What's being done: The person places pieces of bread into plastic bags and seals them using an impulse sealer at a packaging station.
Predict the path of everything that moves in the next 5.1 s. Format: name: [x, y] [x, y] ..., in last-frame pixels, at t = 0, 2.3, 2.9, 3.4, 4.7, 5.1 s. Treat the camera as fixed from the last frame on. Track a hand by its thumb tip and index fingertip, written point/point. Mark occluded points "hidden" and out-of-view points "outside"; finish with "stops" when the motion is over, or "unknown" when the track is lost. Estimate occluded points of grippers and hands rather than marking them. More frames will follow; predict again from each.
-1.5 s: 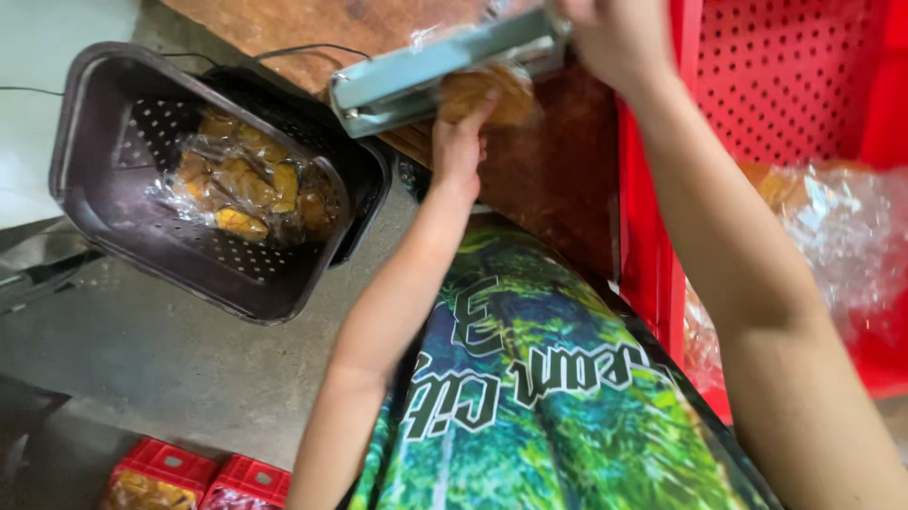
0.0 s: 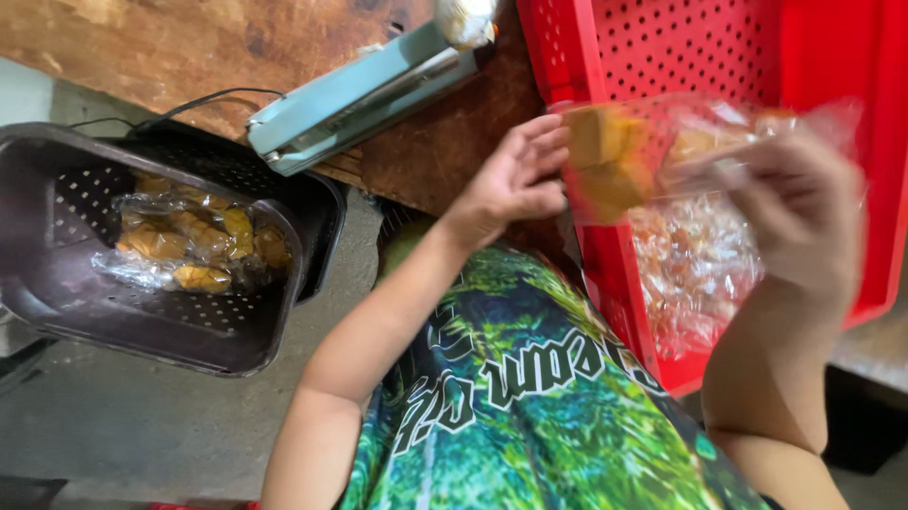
light blue impulse sealer: [369, 96] [388, 73] [421, 87] [421, 87] [421, 87] hidden
clear bag of bread: [617, 160] [433, 104] [177, 239] stops
clear bag of bread: hidden hidden [727, 177] [722, 172] [484, 88] [440, 100]
left hand: [554, 203]/[553, 128] [419, 97]/[422, 103] [234, 274]/[256, 254] [384, 229]/[397, 189] [471, 85]/[476, 87] [426, 104]/[429, 102]
right hand: [728, 167]/[729, 168] outside [763, 187]/[787, 190] [765, 188]/[777, 198] unknown

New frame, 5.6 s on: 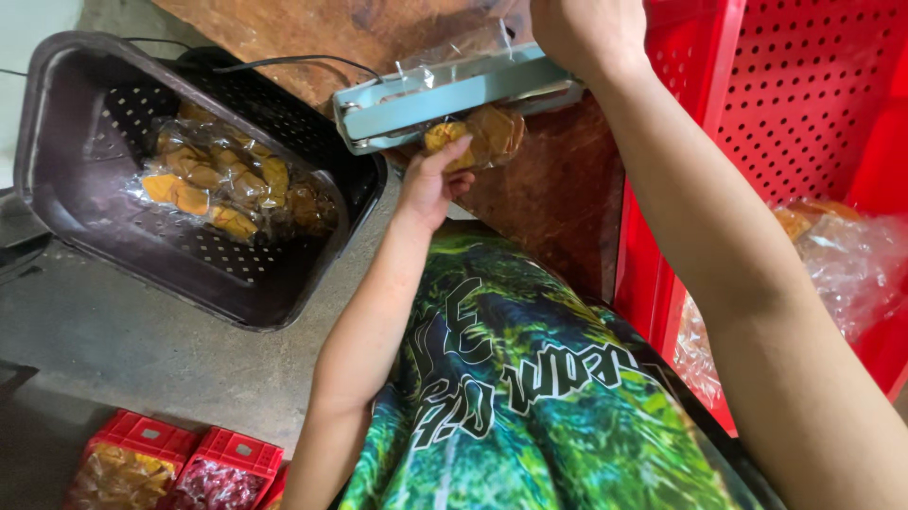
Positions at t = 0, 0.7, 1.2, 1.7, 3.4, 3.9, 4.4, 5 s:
clear bag of bread: [475, 137] [534, 211] [149, 217] hidden hidden hidden hidden hidden
clear bag of bread: hidden [745, 249] [745, 249] [828, 294] [489, 140] [490, 137] [505, 155] [220, 201]
clear bag of bread: hidden hidden hidden hidden [763, 212] [763, 212] [763, 212] [749, 234]
left hand: [462, 142]/[468, 139] [525, 217]/[527, 203] [219, 257]/[232, 248] [584, 304]/[600, 228] [471, 147]/[477, 138] [483, 143]/[481, 144] [497, 164]/[491, 156] [304, 231]/[314, 207]

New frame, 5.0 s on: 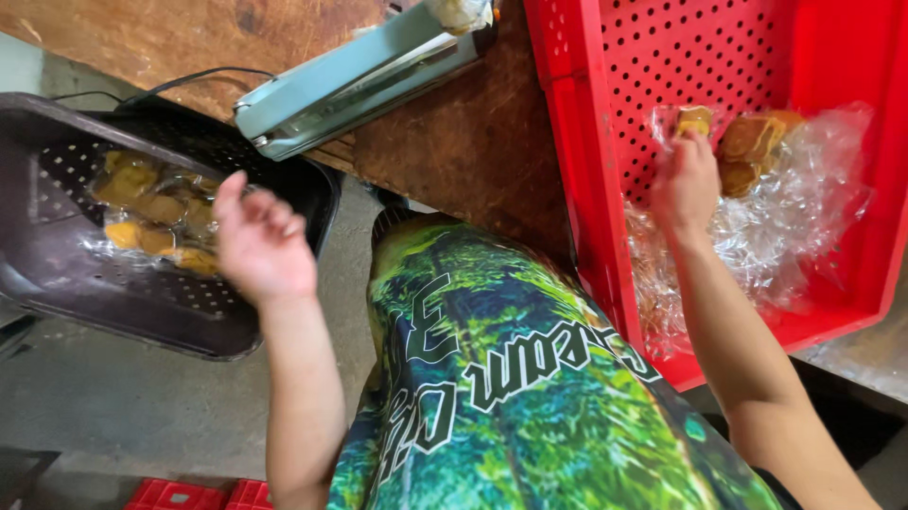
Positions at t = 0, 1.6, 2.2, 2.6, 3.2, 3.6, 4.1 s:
light blue impulse sealer: [363, 82] [409, 50] [406, 55] stops
clear bag of bread: [691, 130] [432, 74] [430, 70] [446, 80] [194, 162] hidden hidden
clear bag of bread: [755, 147] [755, 147] [755, 147] [755, 147] [797, 129] [821, 119] [584, 115]
left hand: [223, 201]/[233, 179] [418, 80]/[408, 78] [432, 79]/[423, 85] [437, 88]/[421, 87] [276, 165]/[290, 155] [483, 153]/[485, 112] [584, 137]/[589, 93]
right hand: [662, 155]/[680, 137] outside unknown

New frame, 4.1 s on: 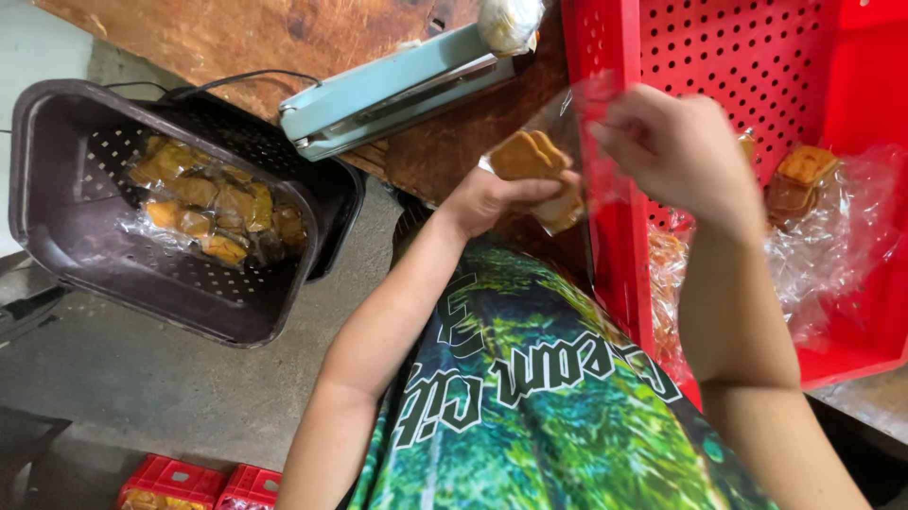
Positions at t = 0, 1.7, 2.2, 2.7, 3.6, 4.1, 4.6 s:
light blue impulse sealer: [404, 88] hidden hidden [396, 66] [411, 69] stops
clear bag of bread: [539, 176] [446, 107] [448, 114] [441, 99] [190, 174] stops
clear bag of bread: [745, 146] [745, 146] [745, 146] [745, 146] [745, 146] [734, 136] [647, 157]
left hand: [549, 190]/[560, 149] [434, 113]/[426, 107] [435, 123]/[440, 123] [438, 90]/[432, 101] [412, 160]/[415, 138] [488, 159]/[494, 139] [609, 179]/[636, 107]

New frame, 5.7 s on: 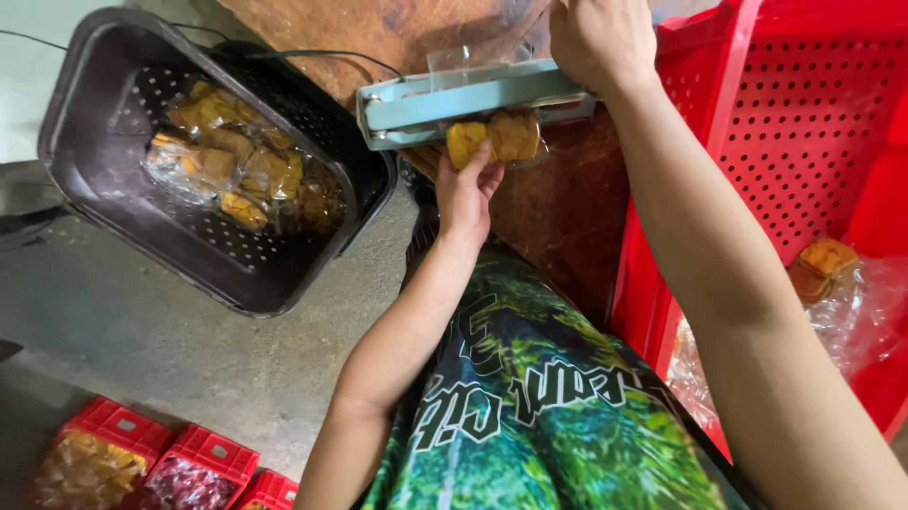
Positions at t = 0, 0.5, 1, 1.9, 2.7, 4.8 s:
light blue impulse sealer: hidden [470, 98] [469, 119] [537, 174] [537, 174] hidden
clear bag of bread: [824, 268] [824, 268] [824, 268] [835, 301] [706, 191] [523, 158]
left hand: [481, 142]/[466, 133] [488, 145]/[483, 140] [486, 126]/[482, 122] [363, 220]/[381, 184] [594, 210]/[583, 183] [522, 158]/[513, 153]

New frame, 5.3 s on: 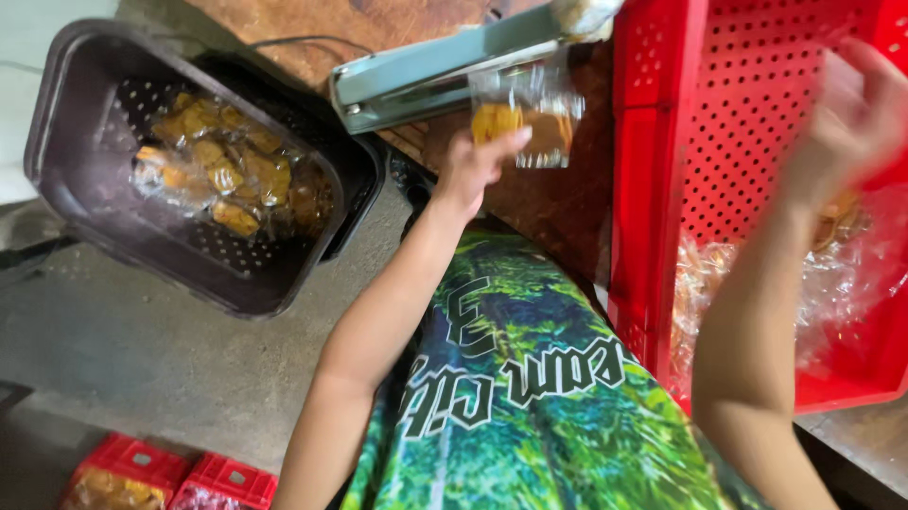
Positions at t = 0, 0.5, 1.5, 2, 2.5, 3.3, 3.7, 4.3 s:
light blue impulse sealer: [458, 71] [458, 71] [458, 71] [458, 71] [467, 56] [475, 73] [481, 87] [481, 87]
clear bag of bread: [522, 125] [225, 156] hidden hidden hidden hidden hidden hidden
clear bag of bread: [837, 221] [837, 221] [586, 149] [500, 111] [491, 113] [492, 101] [505, 174] hidden
clear bag of bread: hidden hidden [857, 206] [857, 206] [857, 206] [857, 206] [857, 206] [718, 134]
left hand: [519, 140]/[514, 137] [236, 202]/[257, 203] [607, 144]/[610, 131] [494, 95]/[479, 91] [486, 102]/[475, 99] [498, 84]/[486, 93] [512, 187]/[500, 167] [522, 184]/[526, 139]
right hand: [834, 90]/[836, 83] [860, 216]/outside [691, 66]/[702, 78] outside outside unknown

